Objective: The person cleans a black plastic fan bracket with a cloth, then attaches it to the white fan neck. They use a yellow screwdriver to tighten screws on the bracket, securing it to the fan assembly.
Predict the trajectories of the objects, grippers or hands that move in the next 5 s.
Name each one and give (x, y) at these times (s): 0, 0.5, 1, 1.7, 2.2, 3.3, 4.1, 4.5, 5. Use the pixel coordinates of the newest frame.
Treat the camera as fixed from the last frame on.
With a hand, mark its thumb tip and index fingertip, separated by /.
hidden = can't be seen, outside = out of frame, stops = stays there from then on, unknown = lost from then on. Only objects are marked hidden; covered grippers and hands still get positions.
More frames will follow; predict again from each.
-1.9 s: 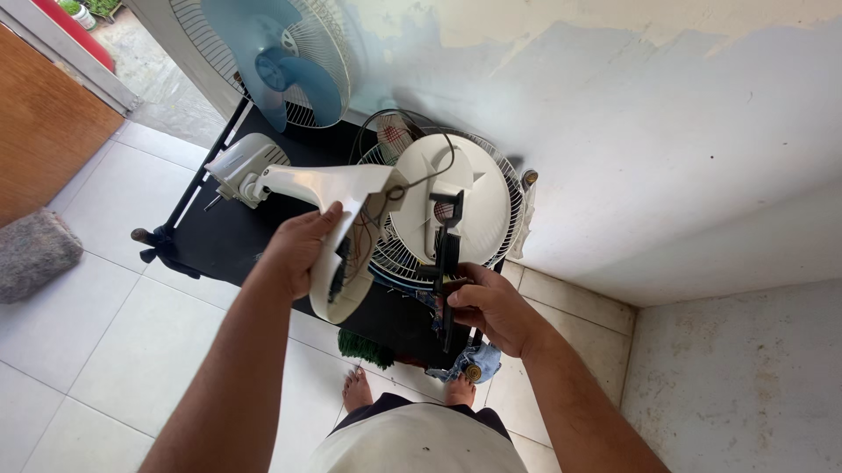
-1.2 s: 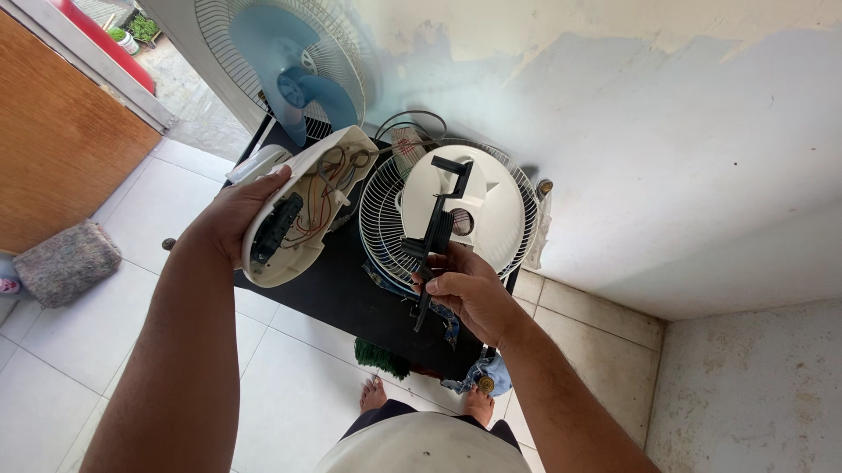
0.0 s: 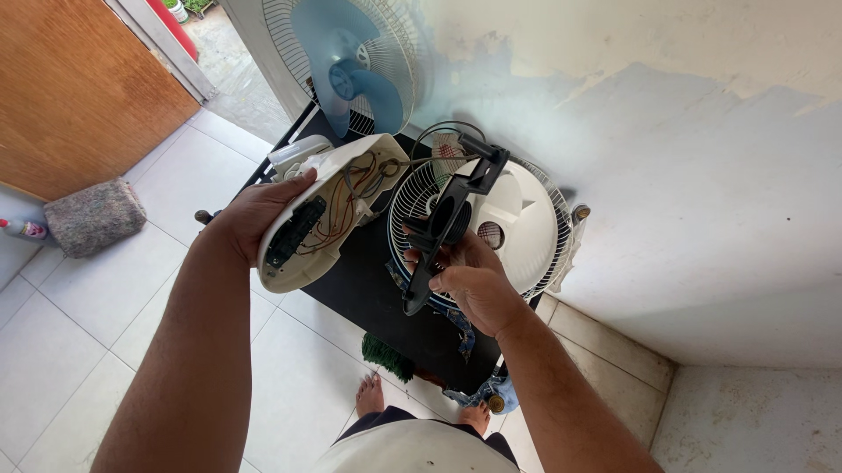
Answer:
white fan neck with motor: (322, 200) (325, 199) (356, 202) (399, 223) (399, 223) (387, 229) stops
black plastic fan bracket: (450, 221) (455, 222) (462, 226) (515, 288) (496, 307) (315, 441) (440, 368) (435, 360) (438, 353)
blue patterned cloth strip: (458, 326) (458, 326) (458, 326) (458, 326) (458, 326) (458, 326) (451, 320) (458, 312) (460, 296)
left hand: (306, 171)/(323, 193) (306, 169)/(324, 198) (345, 195)/(362, 217) (409, 248)/(417, 252) (405, 277)/(398, 270) (302, 418)/(311, 417) (423, 387)/(434, 346) (409, 374)/(419, 330) (415, 366)/(420, 327)
right hand: (446, 287)/(423, 228) (450, 287)/(427, 231) (448, 284)/(435, 235) (514, 323)/(492, 296) (516, 340)/(477, 312) (454, 338)/(461, 323) (467, 328)/(468, 329) (485, 323)/(487, 320) (510, 304)/(513, 301)

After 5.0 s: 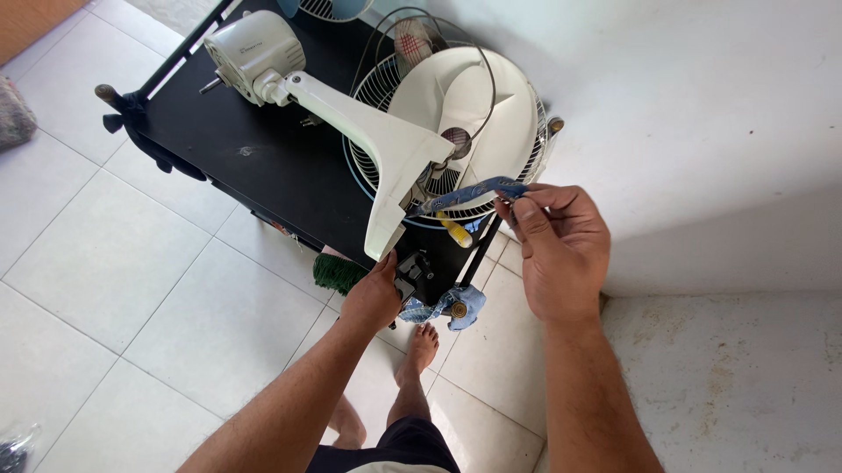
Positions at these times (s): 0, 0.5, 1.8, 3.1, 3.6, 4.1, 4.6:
black plastic fan bracket: (410, 276) (416, 282) (176, 294) outside outside outside outside
blue patterned cloth strip: (468, 193) (503, 182) (134, 308) outside outside (1, 58) (6, 34)
left hand: (387, 289)/(392, 250) (390, 301)/(397, 257) (131, 267)/(146, 252) outside outside outside outside
right hand: (526, 201)/(531, 198) (623, 166)/(641, 169) (135, 291)/(150, 262) outside outside/(1, 17) (23, 25)/(46, 29) (19, 0)/outside

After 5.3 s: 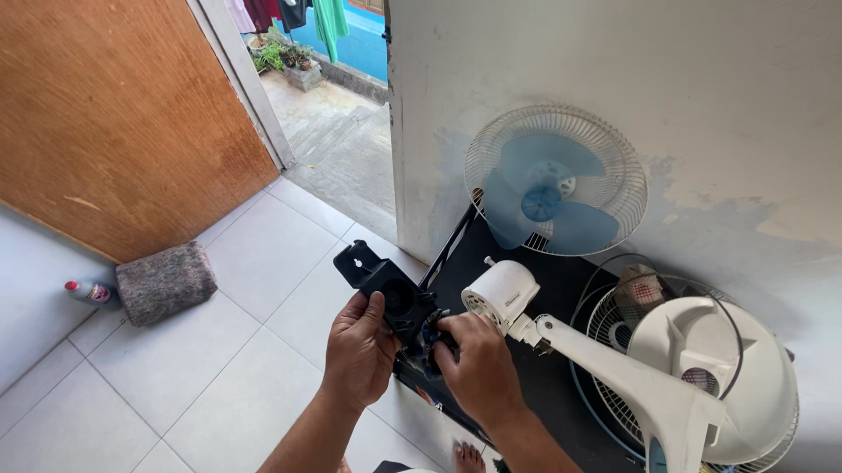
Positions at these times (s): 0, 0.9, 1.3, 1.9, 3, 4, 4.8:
black plastic fan bracket: (393, 297) (421, 308) (423, 302) (418, 319) (418, 359) (411, 379) (427, 370)
blue patterned cloth strip: (430, 335) (436, 286) (448, 302) (433, 319) (451, 340) (449, 368) (471, 359)
left hand: (371, 294)/(388, 289) (417, 298)/(438, 294) (412, 301)/(435, 306) (398, 302)/(431, 303) (419, 327)/(437, 342) (411, 331)/(433, 353) (429, 329)/(454, 345)
right hand: (436, 343)/(438, 328) (434, 328)/(428, 300) (436, 338)/(437, 331) (436, 337)/(436, 318) (463, 290)/(449, 287) (448, 329)/(449, 304) (472, 307)/(490, 304)

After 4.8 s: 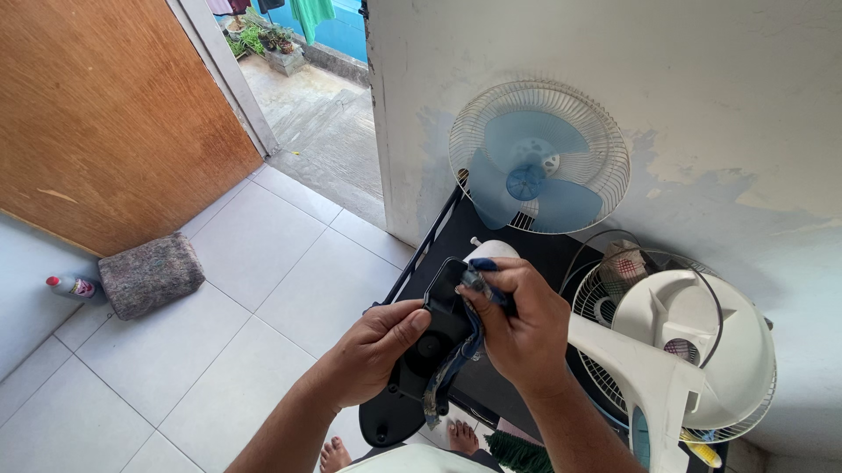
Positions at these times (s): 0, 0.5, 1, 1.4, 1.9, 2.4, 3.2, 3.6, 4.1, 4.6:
black plastic fan bracket: (421, 352) (432, 332) (443, 329) (445, 336) (416, 304) (429, 307) (414, 295) (399, 284) (389, 282) (401, 280)
blue patterned cloth strip: (463, 339) (486, 280) (478, 281) (472, 282) (436, 275) (425, 285) (478, 280) (427, 289) (410, 302) (421, 279)
left hand: (421, 311)/(446, 327) (449, 318)/(445, 327) (451, 336)/(422, 269) (428, 304)/(430, 294) (400, 292)/(422, 285) (407, 302)/(427, 286) (378, 281)/(394, 262) (368, 281)/(380, 259) (363, 277)/(375, 254) (384, 282)/(394, 259)
right hand: (463, 289)/(481, 285) (482, 283)/(485, 276) (473, 295)/(465, 283) (463, 294)/(466, 278) (398, 334)/(420, 290) (404, 337)/(428, 289) (486, 282)/(486, 273) (411, 331)/(430, 299) (409, 324)/(412, 306) (435, 292)/(430, 281)

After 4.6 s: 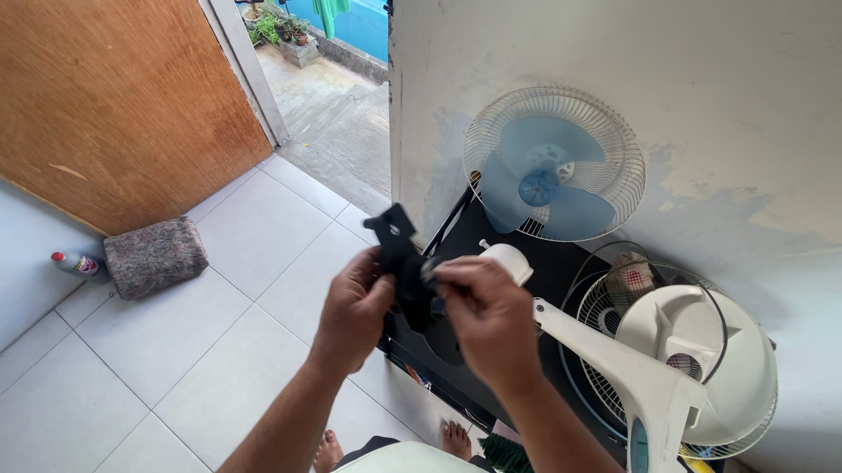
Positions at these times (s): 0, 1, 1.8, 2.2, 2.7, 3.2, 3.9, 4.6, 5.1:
black plastic fan bracket: (409, 276) (415, 280) (423, 285) (415, 279) (429, 275) (410, 281) (414, 286) (406, 289) (418, 290)
blue patterned cloth strip: (430, 276) (426, 283) (429, 249) (440, 268) (449, 285) (434, 292) (438, 317) (472, 288) (423, 301)
left hand: (392, 277)/(403, 254) (399, 277)/(410, 255) (405, 277)/(415, 253) (387, 266)/(398, 246) (410, 266)/(406, 248) (409, 278)/(420, 269) (407, 282)/(419, 282) (393, 287)/(405, 274) (408, 291)/(419, 275)
right hand: (444, 290)/(440, 278) (433, 287)/(433, 282) (432, 249)/(437, 249) (432, 289)/(436, 277) (443, 316)/(443, 295) (436, 322)/(433, 307) (432, 331)/(435, 321) (475, 287)/(477, 276) (442, 323)/(426, 299)

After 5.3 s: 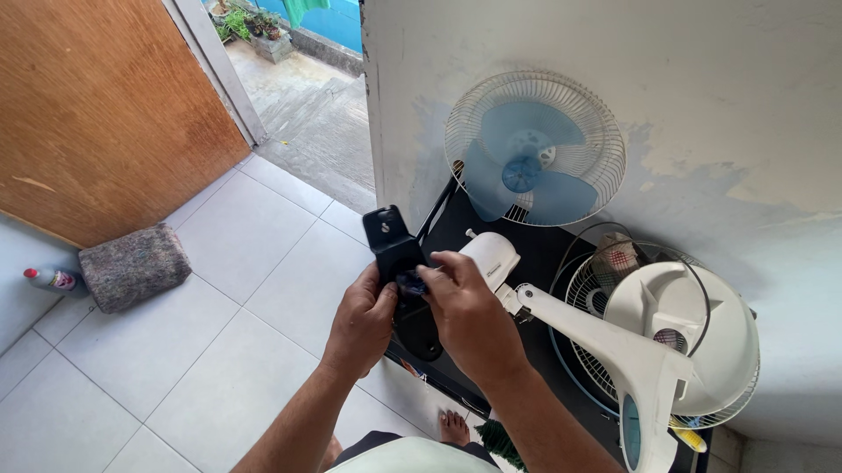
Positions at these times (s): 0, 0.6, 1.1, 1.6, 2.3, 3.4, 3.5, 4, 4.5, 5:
black plastic fan bracket: (404, 279) (410, 270) (410, 274) (411, 268) (412, 263) (383, 248) (384, 248) (392, 256) (397, 251) (397, 248)
blue patterned cloth strip: (412, 282) (411, 281) (408, 289) (428, 270) (424, 270) (431, 261) (427, 262) (418, 267) (422, 267) (419, 260)
left hand: (393, 283)/(407, 271) (405, 281)/(411, 259) (404, 287)/(411, 266) (409, 282)/(411, 258) (407, 283)/(411, 261) (382, 267)/(385, 244) (375, 257)/(382, 243) (385, 269)/(395, 261) (391, 267)/(401, 257) (394, 267)/(405, 258)
right hand: (426, 292)/(424, 269) (429, 308)/(424, 284) (430, 316)/(411, 297) (439, 304)/(433, 290) (431, 306)/(424, 292) (456, 279)/(453, 268) (455, 277)/(455, 264) (435, 287)/(437, 283) (432, 287)/(439, 280) (428, 289)/(443, 277)

